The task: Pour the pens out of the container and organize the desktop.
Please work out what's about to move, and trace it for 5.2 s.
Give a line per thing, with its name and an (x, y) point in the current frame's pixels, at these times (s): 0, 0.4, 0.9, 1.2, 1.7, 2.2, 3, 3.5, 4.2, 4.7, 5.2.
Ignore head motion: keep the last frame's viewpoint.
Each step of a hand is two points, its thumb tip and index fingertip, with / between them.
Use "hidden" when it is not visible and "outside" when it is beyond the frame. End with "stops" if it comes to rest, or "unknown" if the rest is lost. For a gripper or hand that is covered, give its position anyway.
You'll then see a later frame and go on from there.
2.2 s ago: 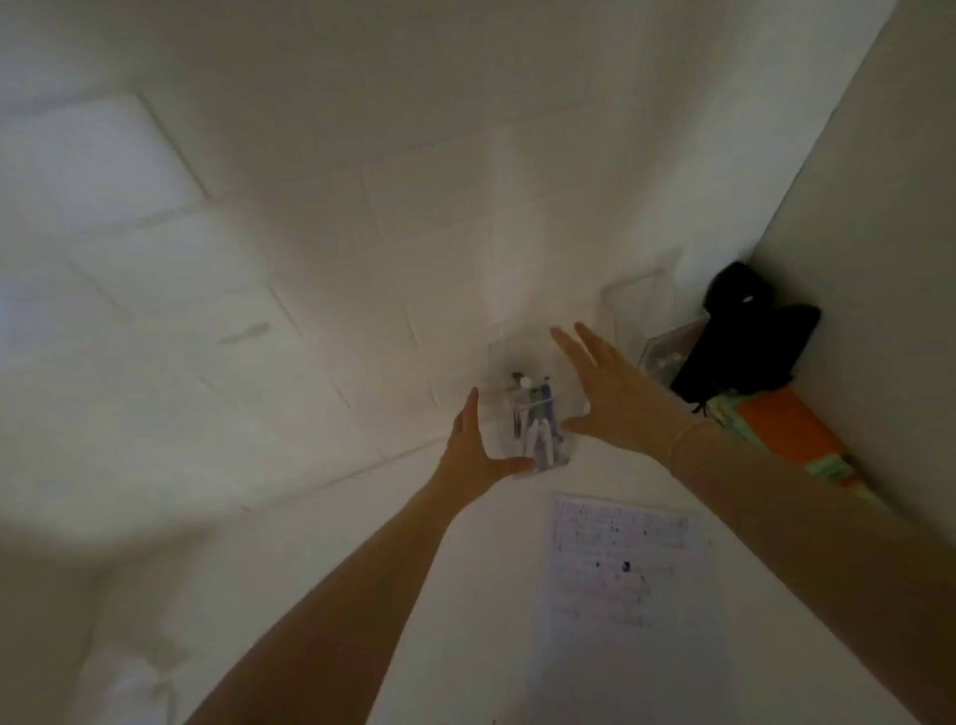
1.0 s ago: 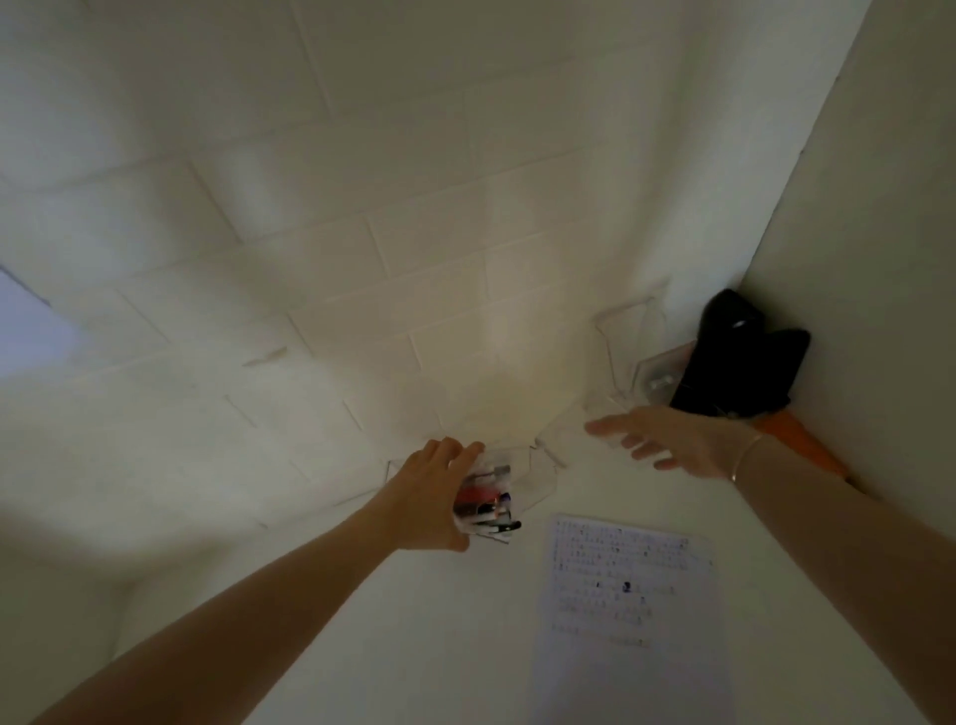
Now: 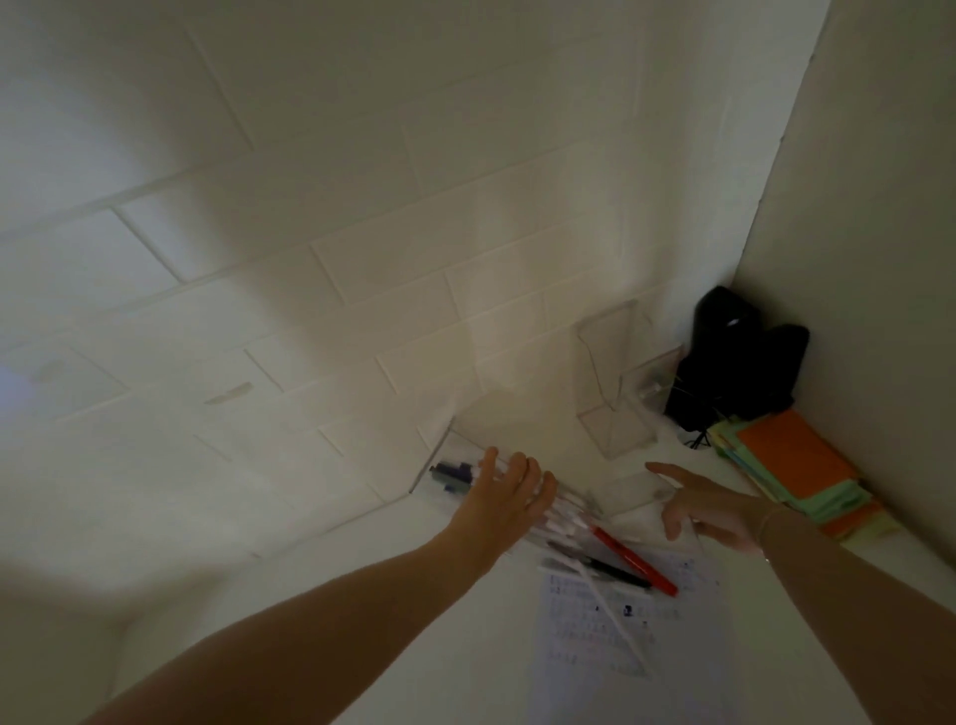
clear plastic container with hinged lid: (508, 486) (502, 457) (512, 438) (533, 424) (498, 463) (516, 451) (415, 484) (418, 481) (429, 472) (458, 455) (467, 446)
bunch of assorted pens and markers: (575, 538) (610, 557) (614, 550) (614, 550) (614, 550) (614, 550) (614, 550) (599, 510) (619, 520) (618, 520) (605, 544)
left hand: (491, 552)/(525, 488) (504, 509)/(532, 456) (481, 514)/(549, 446) (511, 491)/(607, 469) (493, 517)/(532, 437) (543, 492)/(479, 411) (411, 544)/(380, 459) (414, 533)/(387, 453) (431, 530)/(402, 443) (462, 508)/(439, 463) (492, 564)/(488, 580)
right hand: (665, 533)/(634, 467) (661, 528)/(631, 459) (666, 527)/(642, 453) (668, 512)/(648, 444) (676, 468)/(659, 417) (511, 424)/(571, 367) (499, 518)/(483, 472) (497, 503)/(492, 482) (524, 517)/(519, 497) (557, 497)/(548, 470) (585, 474)/(570, 467)

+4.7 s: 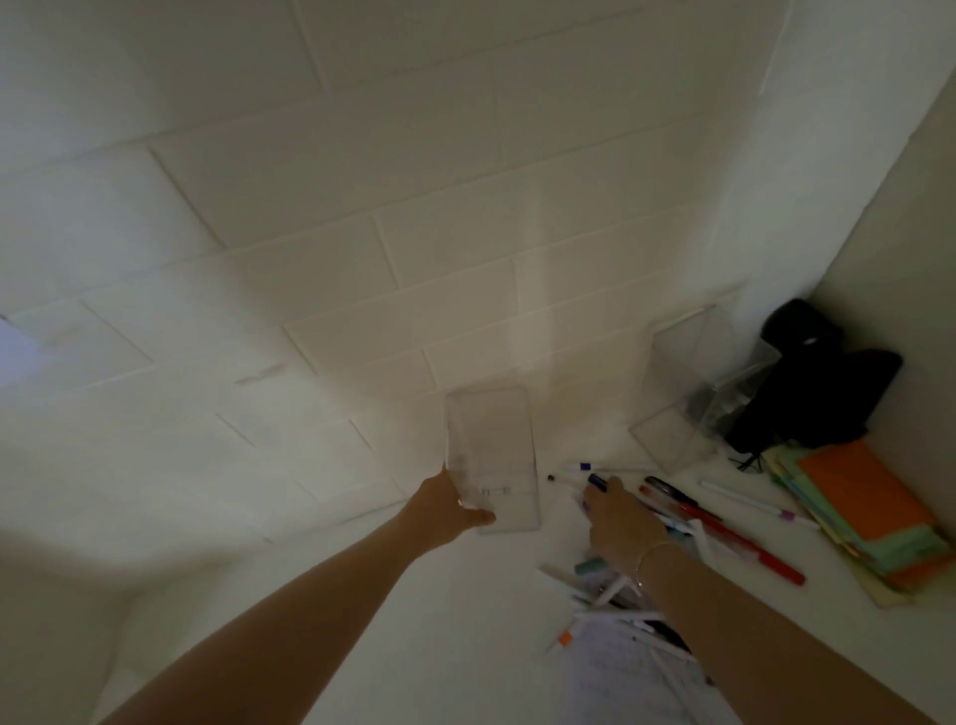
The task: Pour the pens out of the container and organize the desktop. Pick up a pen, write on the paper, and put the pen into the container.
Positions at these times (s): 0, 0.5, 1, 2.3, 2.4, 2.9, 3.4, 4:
bunch of assorted pens and markers: (665, 546) (650, 578) stops
white retractable pen: (675, 688) (675, 688) hidden (645, 602) (695, 623) (694, 632) (710, 641) (750, 629)
left hand: (496, 517)/(471, 464) (533, 587)/(526, 603) outside (658, 699)/outside outside (648, 721)/outside (627, 685)/(637, 702) outside/(620, 679)
right hand: (597, 513)/(586, 482) (645, 498)/(625, 488) outside/(659, 703) (637, 675)/(661, 690) (633, 684)/(657, 721) (662, 687)/(641, 714) (706, 663)/outside (746, 671)/(704, 710)

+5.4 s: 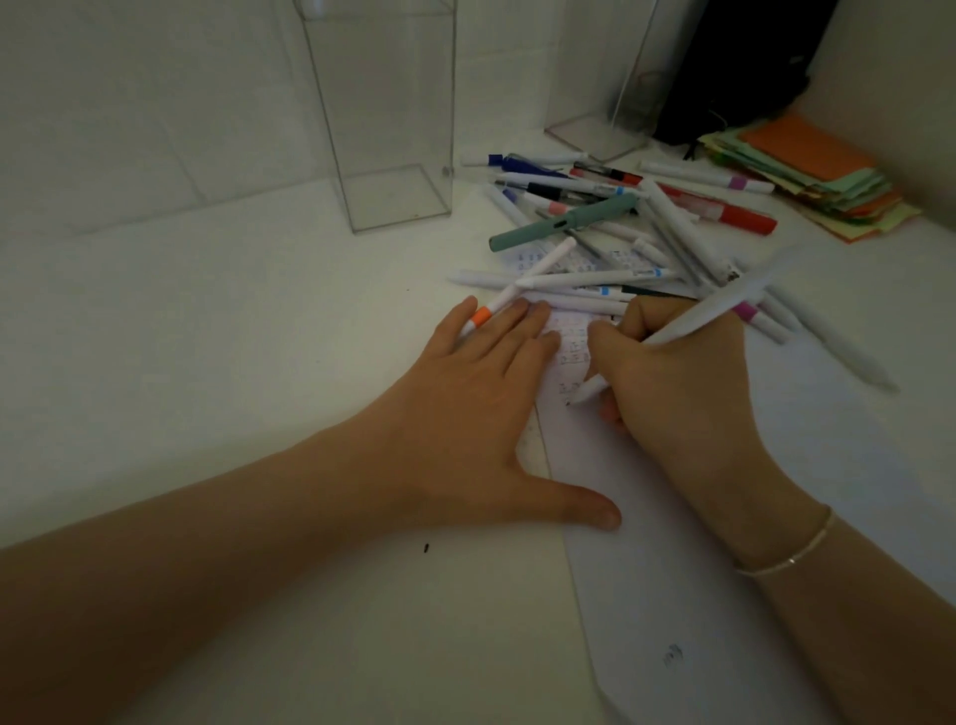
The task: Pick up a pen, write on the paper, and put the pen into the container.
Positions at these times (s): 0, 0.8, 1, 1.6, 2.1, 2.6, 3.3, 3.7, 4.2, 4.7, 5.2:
clear plastic container with hinged lid: (382, 90) (382, 90) (382, 90) (382, 90) (382, 90) (394, 51) (437, 95) (449, 112) (441, 119) stops
white retractable pen: (680, 326) (696, 325) (690, 335) (620, 313) (639, 68) (514, 27) (407, 92) (412, 198) stops
white pen with blue label: (590, 278) (590, 278) (590, 278) (590, 278) (590, 278) (590, 278) (590, 278) (590, 278) (590, 278) (562, 277) (670, 177)
white marker with orange band: (515, 290) (515, 290) (515, 290) (515, 290) (515, 290) (515, 290) (515, 290) (515, 290) (515, 290) (512, 284) (531, 261)
left hand: (619, 504)/(566, 307) (627, 494)/(569, 301) (622, 389)/(594, 339) (591, 363)/(597, 376) outside outside outside outside outside (489, 292)/(478, 279) (501, 278)/(497, 289)
right hand: (596, 333)/(607, 364) (605, 325)/(623, 362) (577, 320)/(606, 359) (666, 240)/(714, 194) outside outside outside outside/(422, 46) (595, 156)/(588, 181) (573, 266)/(551, 267) (670, 132)/(675, 92)

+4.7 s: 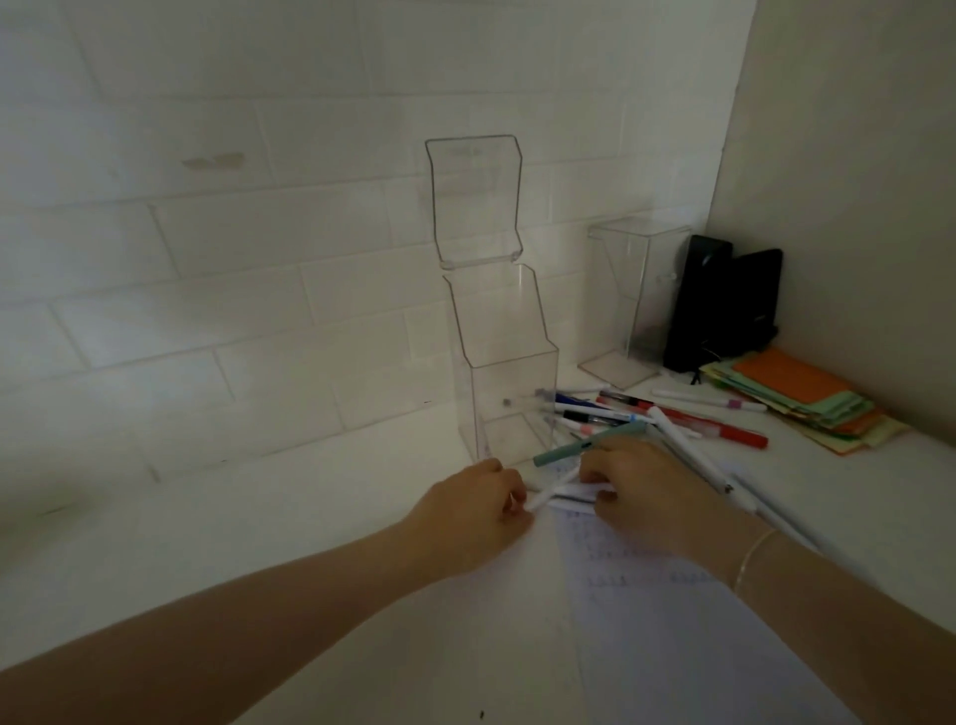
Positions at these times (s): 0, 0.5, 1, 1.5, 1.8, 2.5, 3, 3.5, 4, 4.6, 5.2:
white pen with blue label: (586, 489) (640, 433) (659, 436) (681, 440) (710, 454) (709, 516) (698, 524) (700, 522) (696, 517) (648, 497) (661, 463)
white marker with orange band: (550, 492) (562, 476) hidden hidden hidden (553, 489) stops
left hand: (531, 500)/(525, 488) (539, 490)/(538, 497) (622, 451)/(632, 446) (632, 435)/(624, 389) (640, 514)/(631, 476) (643, 650)/(621, 521) (637, 649)/(617, 522) (638, 647)/(616, 522) (636, 646)/(614, 520) (612, 568)/(620, 564) (626, 593)/(617, 543)
right hand: (593, 480)/(578, 479) (638, 404)/(633, 387) (615, 428)/(605, 452) (690, 340)/(709, 393) (676, 351)/(721, 393) (609, 507)/(619, 536) (614, 529)/(626, 561) (617, 530)/(626, 561) (617, 528)/(634, 564) (623, 487)/(655, 453) (658, 444)/(708, 385)

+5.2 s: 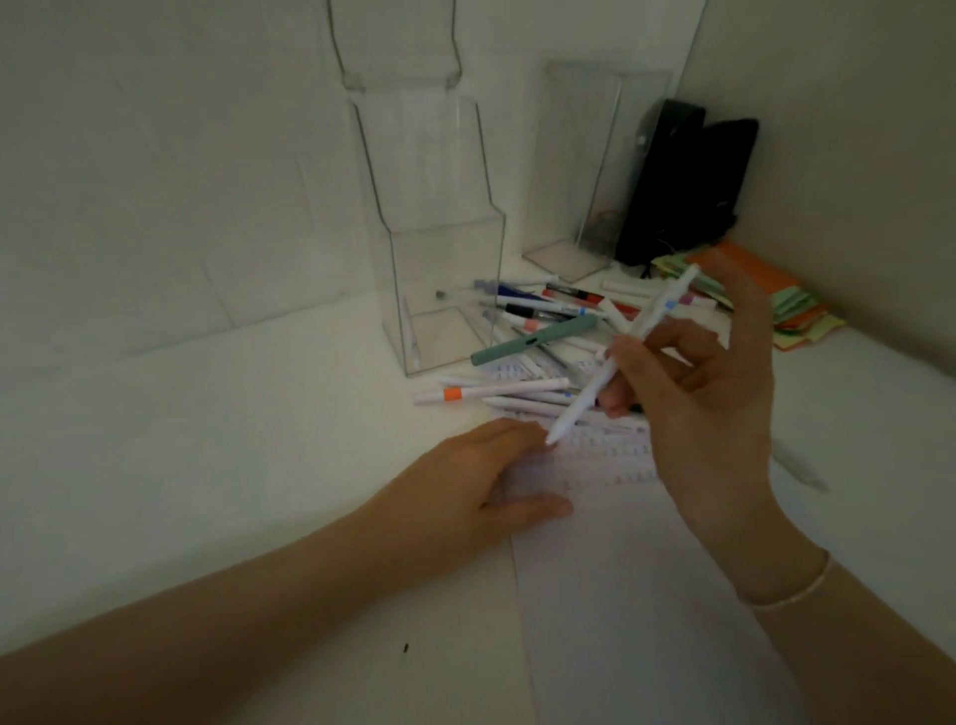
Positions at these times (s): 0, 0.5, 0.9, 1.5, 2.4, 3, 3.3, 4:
white pen with blue label: (624, 353) (410, 184) (415, 294) stops
white marker with orange band: (493, 390) (493, 390) (493, 390) (515, 326) (644, 327) (640, 436) stops
left hand: (574, 497)/(564, 444) (579, 522)/(557, 405) (575, 523)/(556, 401) (515, 407)/(518, 385) (513, 398)/(491, 391) (558, 532)/(546, 454) (562, 546)/(541, 457) (564, 548)/(546, 458)
right hand: (626, 328)/(692, 255) (409, 154)/(417, 159) (514, 145)/(519, 158) (537, 323)/(522, 323) (557, 312)/(548, 347) (570, 432)/(587, 459) stops

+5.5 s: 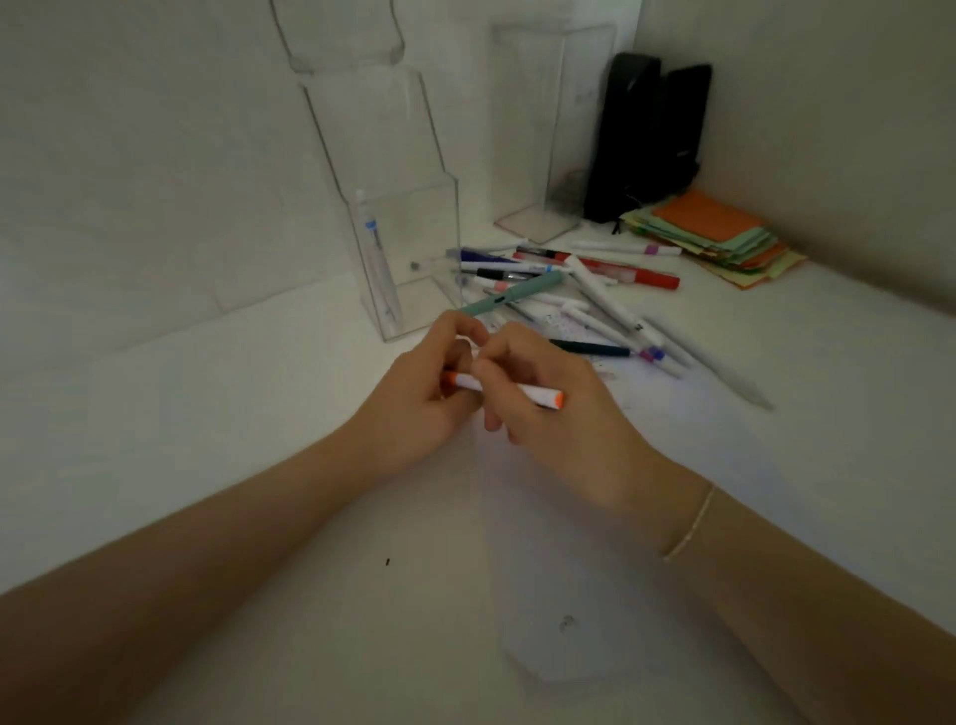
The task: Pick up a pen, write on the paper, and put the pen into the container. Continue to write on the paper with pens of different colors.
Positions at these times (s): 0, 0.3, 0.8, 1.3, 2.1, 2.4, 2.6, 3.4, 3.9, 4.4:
white marker with orange band: (500, 389) outside outside outside hidden hidden hidden hidden hidden hidden
white pen with red label: (527, 358) (527, 358) (527, 358) (527, 358) (527, 358) (527, 370) (529, 356) (645, 342) (662, 317) (620, 343)
left hand: (487, 380)/(492, 347) (847, 403)/(848, 347) outside outside (484, 375)/(490, 360) (480, 378)/(482, 354) (495, 357)/(493, 332) (506, 359)/(525, 363) (483, 394)/(520, 379) (499, 388)/(517, 372)
right hand: (473, 364)/(478, 386) outside outside outside (574, 360)/(546, 339) (551, 363)/(546, 350) (549, 357)/(542, 347) (686, 229)/(683, 297) (560, 313)/(567, 324) (534, 371)/(550, 396)

